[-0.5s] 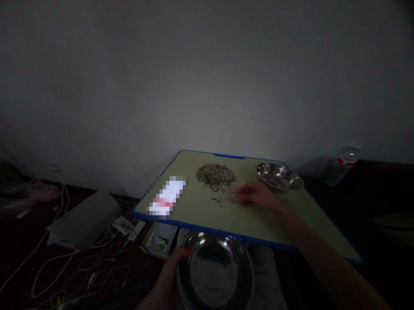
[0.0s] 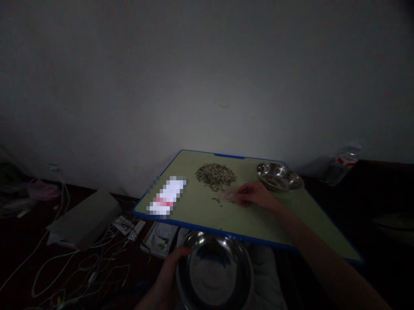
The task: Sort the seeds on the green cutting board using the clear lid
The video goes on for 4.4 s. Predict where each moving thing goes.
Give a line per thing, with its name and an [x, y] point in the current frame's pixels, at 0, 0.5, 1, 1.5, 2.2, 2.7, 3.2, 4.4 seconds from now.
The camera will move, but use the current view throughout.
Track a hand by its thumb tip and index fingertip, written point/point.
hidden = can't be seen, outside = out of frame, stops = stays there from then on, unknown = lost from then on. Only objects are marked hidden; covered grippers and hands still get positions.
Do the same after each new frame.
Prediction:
clear plastic lid: [228, 195] [226, 195] [224, 197] [223, 197] [222, 207] [240, 212] [232, 225] [212, 221]
round stainless steel bowl: [215, 270] [215, 270] [214, 270] [213, 269] [214, 268] [215, 269] [214, 269] [207, 266]
right hand: [237, 197]/[238, 196] [235, 196]/[235, 195] [233, 197]/[233, 196] [229, 196]/[230, 196] [230, 207]/[231, 206] [249, 213]/[247, 211] [243, 229]/[241, 227] [222, 220]/[221, 218]

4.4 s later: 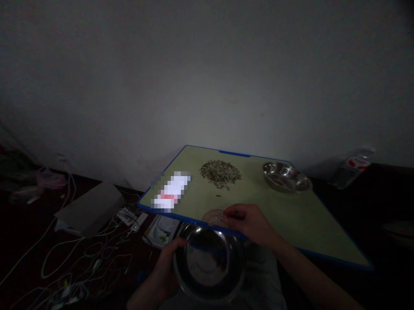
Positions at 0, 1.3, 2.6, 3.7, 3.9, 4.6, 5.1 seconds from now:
clear plastic lid: [215, 218] [232, 198] [226, 195] [226, 204] [223, 206] [219, 205] [223, 199]
right hand: [226, 217]/[225, 215] [239, 200]/[238, 199] [234, 196]/[232, 195] [231, 205]/[231, 203] [229, 207]/[230, 206] [226, 207]/[227, 208] [229, 201]/[229, 200]

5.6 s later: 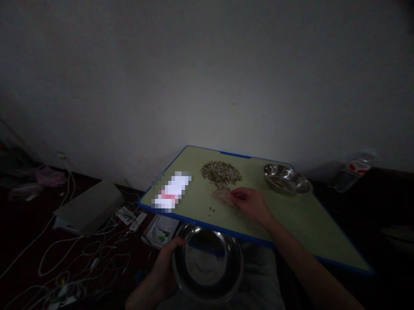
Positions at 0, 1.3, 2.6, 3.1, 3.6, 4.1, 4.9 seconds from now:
clear plastic lid: [223, 195] [225, 198] [230, 184] [222, 179] [218, 182] [220, 184] [217, 186]
right hand: [232, 198]/[230, 196] [233, 199]/[232, 198] [236, 185]/[236, 186] [227, 181]/[228, 180] [226, 184]/[226, 183] [227, 186]/[227, 186] [224, 187]/[223, 186]

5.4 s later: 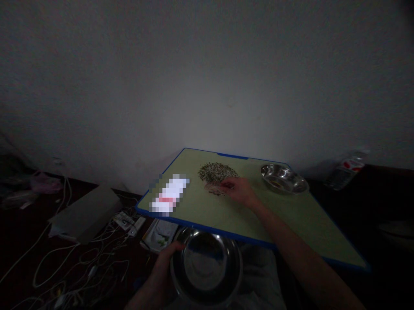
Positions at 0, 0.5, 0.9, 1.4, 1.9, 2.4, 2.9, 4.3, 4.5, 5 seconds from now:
clear plastic lid: [213, 187] [212, 188] [212, 188] [211, 189] [211, 187] [209, 190] [208, 192] [245, 220] [235, 227] [229, 201]
right hand: [221, 188]/[219, 188] [219, 190]/[219, 189] [219, 189]/[218, 189] [218, 189]/[217, 188] [218, 189]/[217, 188] [216, 191]/[215, 190] [215, 193]/[213, 192] [256, 224]/[253, 220] [248, 231]/[244, 227] [239, 202]/[237, 200]

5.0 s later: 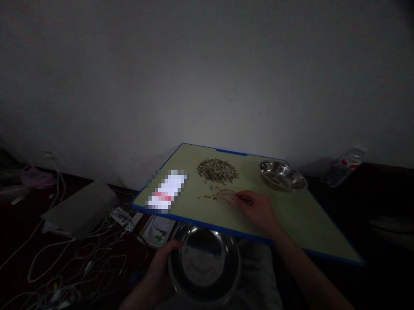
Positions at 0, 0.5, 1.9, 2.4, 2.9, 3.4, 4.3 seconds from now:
clear plastic lid: [228, 197] [216, 210] [208, 190] [210, 189] [224, 182] [226, 182] [215, 182]
left hand: [187, 243]/[192, 251] [184, 242]/[190, 246] [183, 241]/[189, 246] [184, 241]/[189, 248] [183, 241]/[188, 248] [183, 242]/[187, 248] [185, 246]/[186, 257]
right hand: [237, 198]/[235, 197] [226, 210]/[222, 209] [218, 192]/[215, 190] [219, 190]/[216, 188] [231, 183]/[230, 180] [233, 181]/[232, 179] [221, 181]/[220, 180]

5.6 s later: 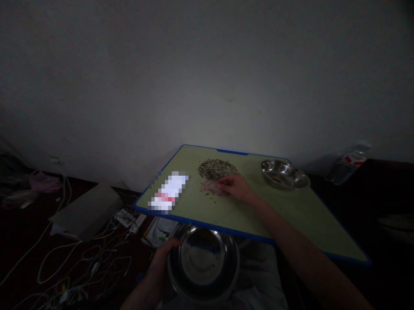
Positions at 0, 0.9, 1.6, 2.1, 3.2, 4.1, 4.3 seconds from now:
clear plastic lid: [210, 187] [211, 187] [210, 189] [209, 191] [217, 196] [237, 220] [240, 205]
right hand: [219, 187]/[217, 185] [218, 187]/[216, 185] [217, 190]/[216, 188] [217, 190]/[216, 188] [226, 197]/[225, 194] [251, 226]/[248, 221] [249, 208]/[247, 205]

